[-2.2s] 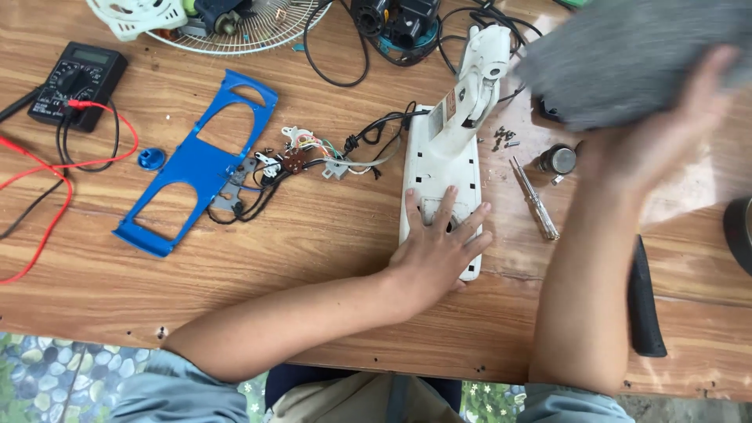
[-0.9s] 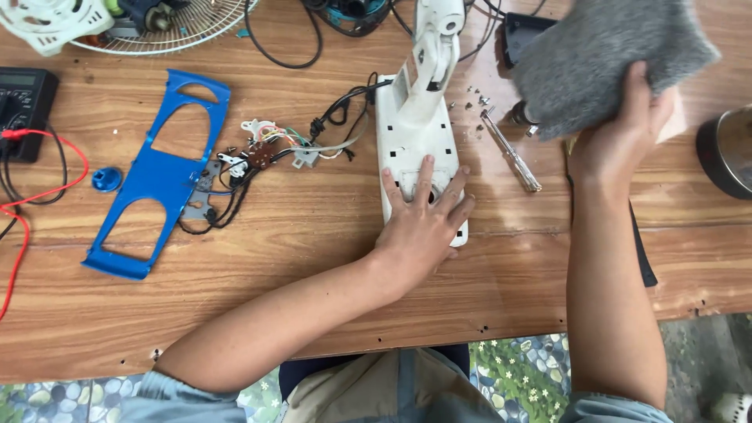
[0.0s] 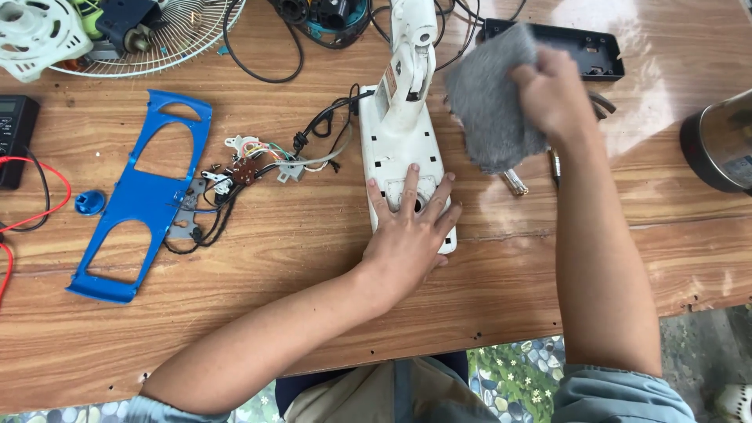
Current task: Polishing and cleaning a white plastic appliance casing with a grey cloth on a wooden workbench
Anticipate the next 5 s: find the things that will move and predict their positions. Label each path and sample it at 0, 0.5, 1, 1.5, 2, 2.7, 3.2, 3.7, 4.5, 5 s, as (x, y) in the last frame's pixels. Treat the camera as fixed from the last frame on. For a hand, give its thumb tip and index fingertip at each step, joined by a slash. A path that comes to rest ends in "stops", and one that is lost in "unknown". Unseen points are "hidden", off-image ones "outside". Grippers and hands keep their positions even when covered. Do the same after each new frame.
grey cloth: (493, 96) (510, 68) (494, 45) (470, 80) (534, 37) (445, 46) (448, 77) (448, 76) (438, 34) (403, 53)
left hand: (443, 263)/(460, 203) (440, 264)/(460, 203) (444, 266)/(460, 203) (444, 263)/(461, 202) (447, 262)/(462, 198) (439, 255)/(458, 201) (442, 261)/(462, 200) (444, 260)/(460, 209) (431, 240)/(464, 203) (429, 242)/(460, 201)
right hand: (519, 67)/(503, 79) (554, 26)/(563, 46) (527, 19)/(518, 2) (495, 63)/(482, 67) (571, 36)/(607, 17) (445, 65)/(457, 15) (435, 105)/(443, 123) (446, 91)/(427, 79) (466, 48)/outside (401, 147)/(421, 134)

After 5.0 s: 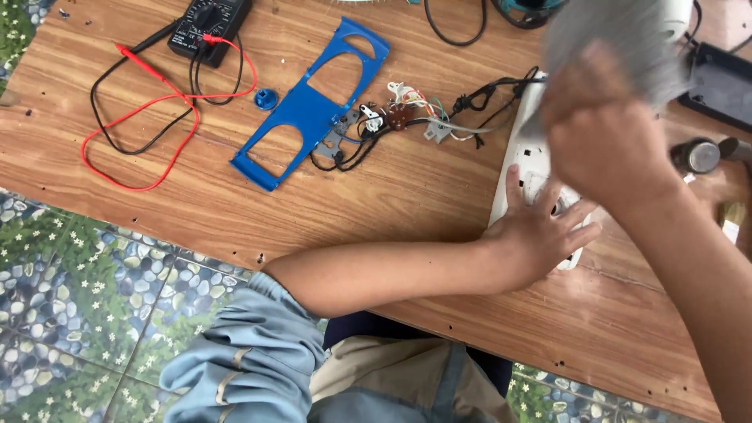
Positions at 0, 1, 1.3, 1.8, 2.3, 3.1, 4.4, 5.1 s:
grey cloth: (613, 49) (590, 152) (592, 155) (565, 124) (550, 163) (581, 184) stops
grey switch assembly with coloured wires: (423, 123) (423, 123) (463, 113) (495, 111) (471, 97) (481, 105) (467, 106) (464, 100)
left hand: (547, 252)/(600, 226) (466, 164)/(439, 146) (431, 121)/(449, 100) (471, 119)/(485, 96) (455, 96)/(461, 91) (467, 105)/(471, 103) (476, 121)/(455, 92) (473, 117)/(448, 90)
right hand: (562, 147)/(589, 142) (589, 195)/(572, 181) (586, 201)/(561, 167) (551, 157)/(543, 129) (560, 205)/(548, 176) (506, 108)/(519, 117) (478, 155)/(483, 165) (473, 149)/(483, 164)

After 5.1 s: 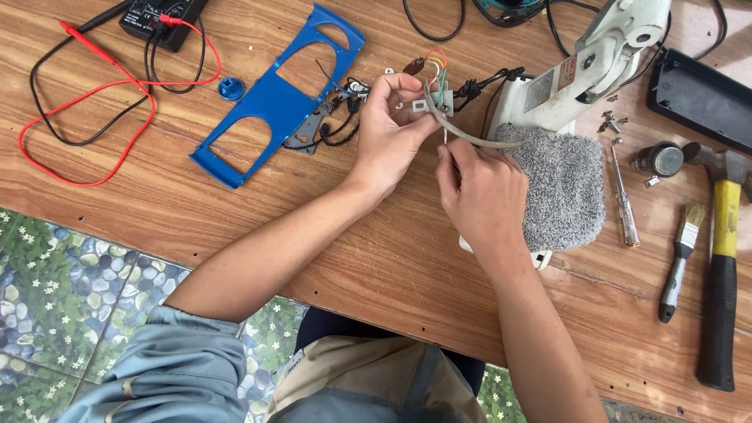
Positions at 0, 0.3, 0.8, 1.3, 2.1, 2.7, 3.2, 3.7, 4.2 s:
right hand: (445, 150)/(455, 165) (444, 155)/(453, 169) (446, 152)/(453, 161) (443, 151)/(450, 159) (439, 159)/(442, 162) (444, 162)/(442, 169) (448, 156)/(447, 164) (445, 164)/(444, 171) (442, 170)/(449, 180)

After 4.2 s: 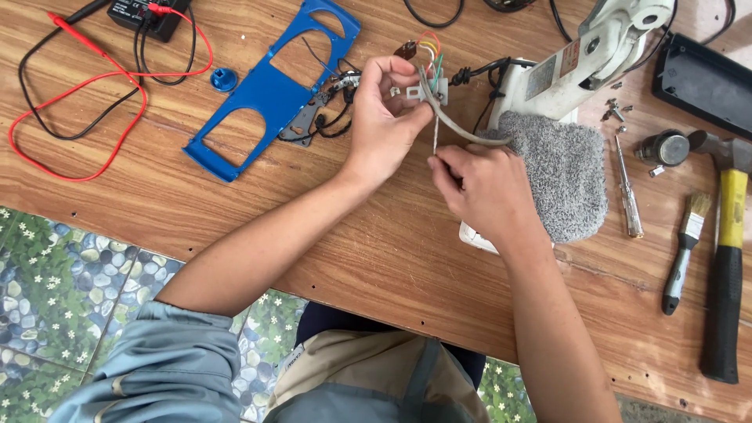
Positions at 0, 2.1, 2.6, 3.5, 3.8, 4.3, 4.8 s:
grey cloth: (552, 176) (552, 176) (539, 172) outside outside (624, 64) (605, 118)
grey switch assembly with coloured wires: (429, 86) (420, 86) (414, 78) stops
left hand: (427, 107)/(411, 73) (431, 112)/(429, 77) (477, 252)/(476, 222) (493, 274)/(548, 235) (485, 252)/(532, 235) (486, 253)/(534, 240) (487, 258)/(533, 241)
right hand: (437, 157)/(445, 168) (639, 288)/(615, 248) (507, 205)/(511, 157) outside outside (670, 74)/(640, 81) (629, 147)/(619, 151)

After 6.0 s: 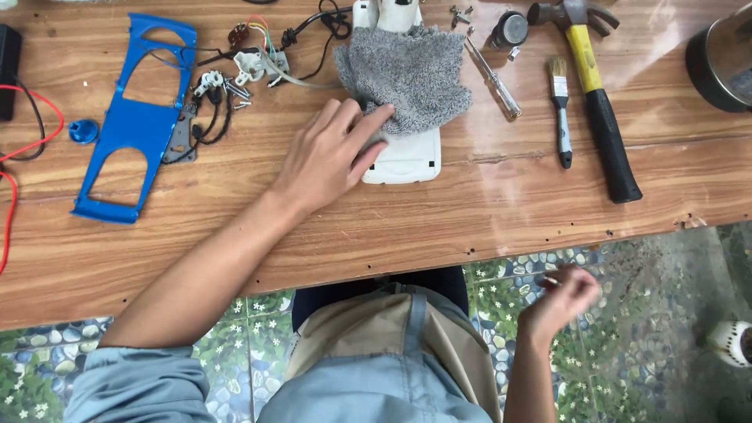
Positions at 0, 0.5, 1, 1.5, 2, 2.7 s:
left hand: (383, 145)/(390, 112) (372, 140)/(377, 133) (371, 140)/(377, 131) (372, 140)/(377, 131) (381, 139)/(381, 126) (383, 139)/(384, 125)
right hand: (581, 275)/(571, 278) (528, 242)/(532, 244) (525, 233)/(530, 239) (537, 256)/(558, 252) (510, 268)/(537, 230) (498, 282)/(531, 254)

